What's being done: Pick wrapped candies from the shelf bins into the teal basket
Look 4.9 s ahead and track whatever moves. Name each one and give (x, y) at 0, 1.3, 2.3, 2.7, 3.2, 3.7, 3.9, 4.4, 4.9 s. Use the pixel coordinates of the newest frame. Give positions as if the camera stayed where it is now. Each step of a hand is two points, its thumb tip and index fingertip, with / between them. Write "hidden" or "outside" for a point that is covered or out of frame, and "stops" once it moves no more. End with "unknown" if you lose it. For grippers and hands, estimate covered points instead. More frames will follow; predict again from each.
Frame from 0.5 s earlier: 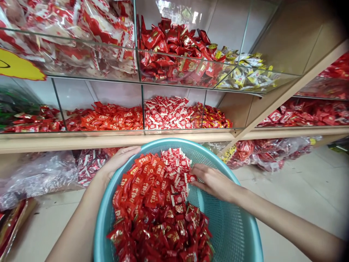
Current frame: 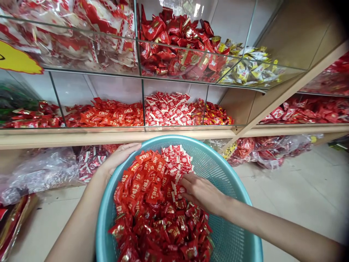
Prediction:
teal plastic basket of candies: (179, 210) (174, 190) (180, 209) (180, 207) (179, 203) (176, 201) (178, 205) (178, 201) (180, 205)
handful of red-and-white wrapped candies: hidden hidden hidden (184, 155) (173, 152) (163, 118) (163, 118) (163, 115) (167, 117)
right hand: (183, 192)/(183, 190) (158, 113)/(153, 110) (203, 187)/(200, 186) (189, 159)/(185, 159) (174, 156)/(173, 155) (156, 124)/(162, 122) (160, 124)/(163, 122) (158, 122)/(162, 118) (159, 123)/(161, 118)

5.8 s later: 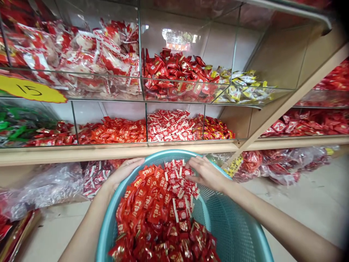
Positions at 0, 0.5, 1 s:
teal plastic basket of candies: (182, 217) (182, 218) (181, 209)
right hand: (187, 177)/(188, 171) (185, 177)/(188, 175) (176, 144)/(179, 146)

